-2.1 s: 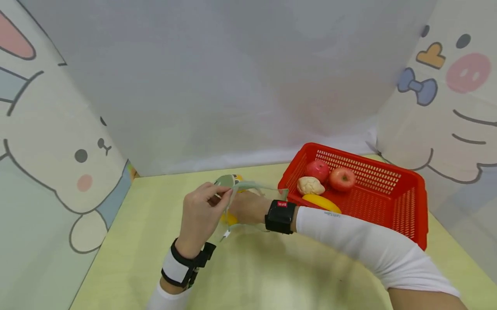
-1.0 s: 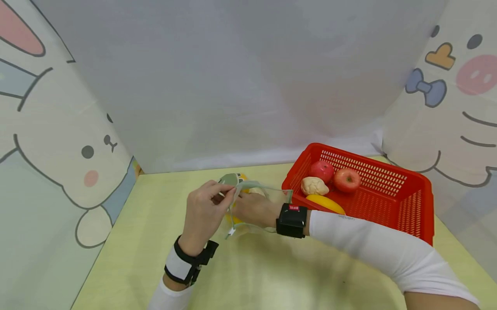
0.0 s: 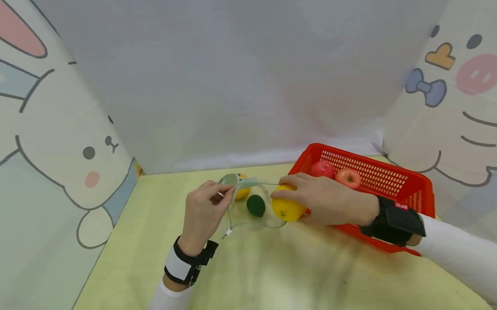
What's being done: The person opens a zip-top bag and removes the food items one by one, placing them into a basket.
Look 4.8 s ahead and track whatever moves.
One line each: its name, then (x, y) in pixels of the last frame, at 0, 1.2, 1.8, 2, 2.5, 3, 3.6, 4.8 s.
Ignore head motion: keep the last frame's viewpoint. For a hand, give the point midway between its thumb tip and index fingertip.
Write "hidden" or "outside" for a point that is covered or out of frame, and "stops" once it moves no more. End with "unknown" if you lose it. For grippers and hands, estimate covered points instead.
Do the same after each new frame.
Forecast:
yellow lemon: (290, 203) (337, 189) (343, 193) (345, 195) (353, 202) stops
right hand: (289, 210) (334, 193) (340, 193) (343, 195) (340, 188) (280, 198) (251, 210) (251, 214)

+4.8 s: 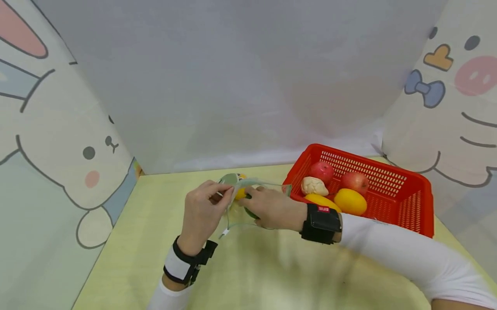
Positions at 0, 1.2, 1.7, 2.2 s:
dark green lime: (252, 209) (373, 174) (375, 188) (379, 201)
right hand: (250, 214) (366, 182) (376, 199) unknown

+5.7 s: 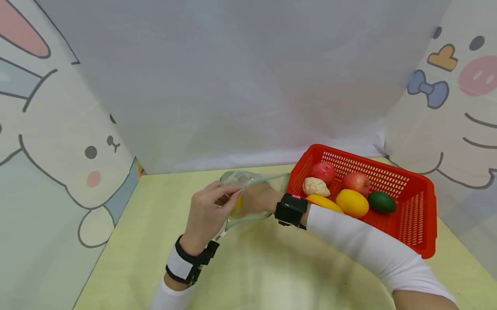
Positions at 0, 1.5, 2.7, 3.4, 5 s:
clear zip-top bag with green print: (252, 194) (255, 199) (256, 199) (252, 199) (240, 201)
yellow mango: hidden (366, 202) (388, 227) stops

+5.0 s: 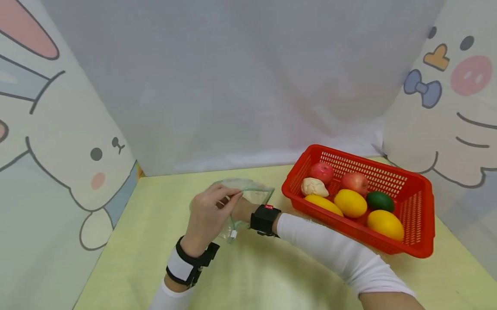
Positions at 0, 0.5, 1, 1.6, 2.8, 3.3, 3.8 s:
clear zip-top bag with green print: (238, 201) (237, 202) (233, 182) (246, 189) stops
pale yellow peach: hidden hidden (229, 178) (250, 212) hidden hidden (333, 183)
left hand: (245, 196) (245, 197) (247, 199) (238, 197) (234, 204) (234, 208) (237, 210)

